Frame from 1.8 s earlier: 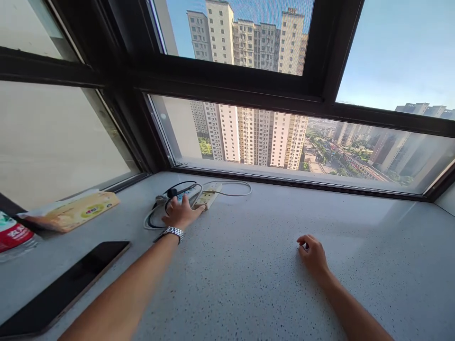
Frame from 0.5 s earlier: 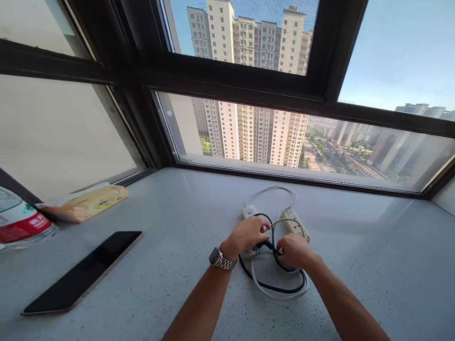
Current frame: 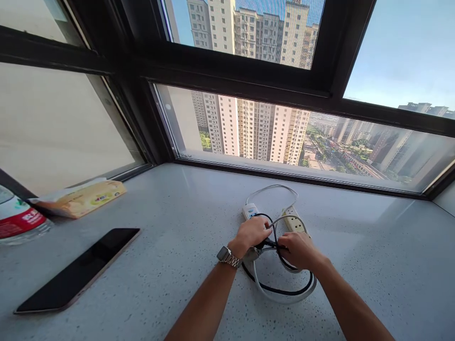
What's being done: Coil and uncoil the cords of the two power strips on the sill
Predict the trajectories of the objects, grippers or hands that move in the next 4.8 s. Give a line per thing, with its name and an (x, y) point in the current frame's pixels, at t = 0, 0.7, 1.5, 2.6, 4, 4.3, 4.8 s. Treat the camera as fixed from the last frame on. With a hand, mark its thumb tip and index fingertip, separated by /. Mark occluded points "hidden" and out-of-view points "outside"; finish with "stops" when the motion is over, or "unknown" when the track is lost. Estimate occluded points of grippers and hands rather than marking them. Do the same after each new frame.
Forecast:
cream power strip with black cord: (295, 225) (295, 224) (302, 232) (302, 232) (299, 223) (291, 213) (297, 223)
left hand: (269, 230)/(269, 231) (276, 223)/(276, 221) (289, 215)/(283, 212) (288, 214)/(288, 207) (346, 289)/(338, 277) (313, 231)/(304, 250) (330, 256)/(324, 270)
right hand: (282, 249)/(282, 254) (295, 241)/(295, 248) (298, 224)/(293, 223) (300, 220)/(300, 234) (326, 203)/(324, 214) (324, 207)/(296, 220) (335, 201)/(323, 209)

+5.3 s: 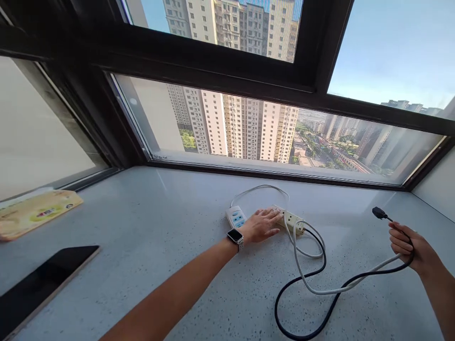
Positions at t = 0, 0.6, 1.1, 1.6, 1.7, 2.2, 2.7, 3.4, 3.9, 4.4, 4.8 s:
cream power strip with black cord: (290, 222) (235, 207) (239, 208) (269, 222) (273, 222) (273, 225) (269, 221) (292, 203) (291, 196) (275, 273) (297, 232)
white and blue power strip with grey cord: (237, 219) (201, 207) (202, 208) (203, 217) (204, 216) (204, 215) (198, 216) (200, 217) stops
left hand: (279, 230)/(284, 216) (230, 218)/(232, 203) (236, 218)/(234, 204) (265, 227)/(266, 218) (273, 221)/(276, 214) (289, 223)/(287, 221) (262, 248)/(271, 227) (289, 207)/(294, 197) (285, 202)/(298, 196) (273, 285)/(277, 266) (303, 266)/(311, 264)

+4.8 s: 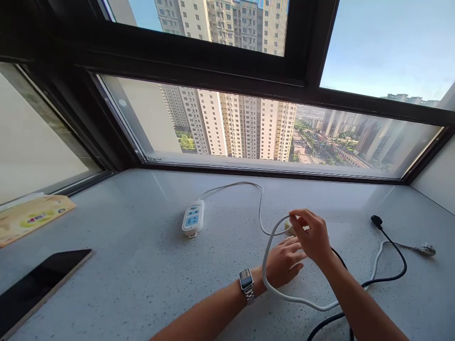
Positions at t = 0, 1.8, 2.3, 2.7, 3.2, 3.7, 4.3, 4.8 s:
cream power strip with black cord: (293, 230) hidden hidden hidden (307, 218) (297, 218) (312, 213) (286, 218)
white and blue power strip with grey cord: (193, 217) (194, 217) (166, 209) (138, 213) stops
left hand: (299, 263)/(306, 261) (262, 267)/(248, 265) (211, 216)/(196, 224) (224, 193)/(221, 197) (258, 174)/(266, 191) (174, 157)/(183, 182) (295, 195)/(291, 208) (162, 172)/(163, 189)

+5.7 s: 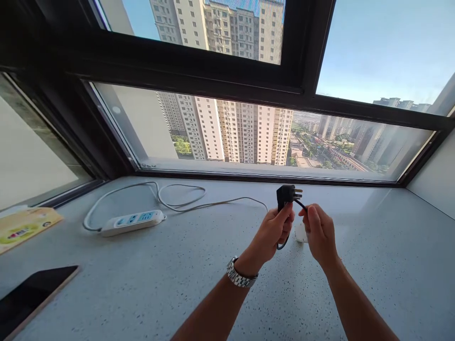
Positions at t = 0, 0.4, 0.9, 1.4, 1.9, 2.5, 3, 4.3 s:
cream power strip with black cord: (301, 232) (282, 247) (293, 242) (328, 254) (335, 263) (315, 255) (324, 252) (412, 244)
left hand: (294, 200)/(284, 220) (280, 194)/(269, 211) (272, 189)/(261, 209) (303, 220)/(297, 233) (314, 235)/(311, 251) (302, 243)/(295, 245) (263, 225)/(264, 229) (253, 231)/(255, 226)
right hand: (310, 205)/(304, 219) (272, 228)/(282, 245) (298, 251)/(292, 234) (329, 247)/(327, 235) (330, 247)/(331, 237) (309, 236)/(308, 225) (289, 264)/(285, 253) (267, 246)/(274, 234)

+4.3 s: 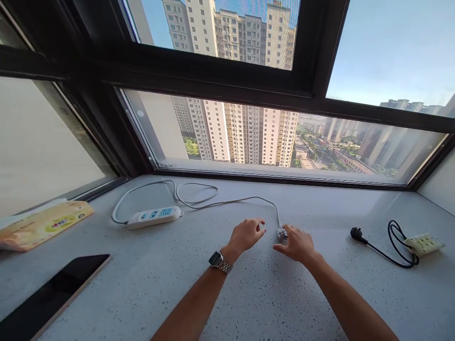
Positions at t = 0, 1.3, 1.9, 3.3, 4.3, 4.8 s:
white and blue power strip with grey cord: (154, 217) (130, 247) (149, 230) (152, 228) (238, 236) (239, 228)
left hand: (264, 229)/(265, 225) (163, 179)/(192, 218) (294, 199)/(288, 222) (298, 200)/(285, 220) (299, 214)/(274, 230) (307, 216)/(296, 228)
right hand: (277, 244)/(283, 233) (315, 207)/(327, 217) (265, 264)/(287, 259) (271, 249)/(286, 250) (337, 197)/(324, 205) (332, 223)/(314, 202)

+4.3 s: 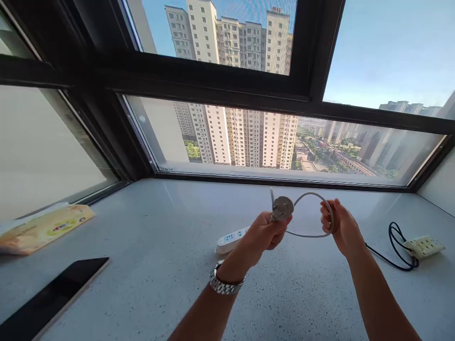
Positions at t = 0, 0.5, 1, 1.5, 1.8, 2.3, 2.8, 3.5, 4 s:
white and blue power strip with grey cord: (236, 239) (238, 231) (267, 248) (263, 235) (307, 210) (274, 225) (275, 227) (279, 227) (290, 212)
left hand: (295, 216)/(270, 233) (304, 219)/(293, 231) (232, 193)/(233, 227) (217, 182)/(214, 213) (251, 194)/(248, 207) unknown
right hand: (334, 199)/(321, 207) (328, 225)/(310, 204) (269, 260)/(278, 236) (273, 238)/(274, 226) (303, 216)/(303, 205) (280, 243)/(274, 229) (270, 243)/(270, 234) (244, 252)/(251, 243) (268, 234)/(268, 231)

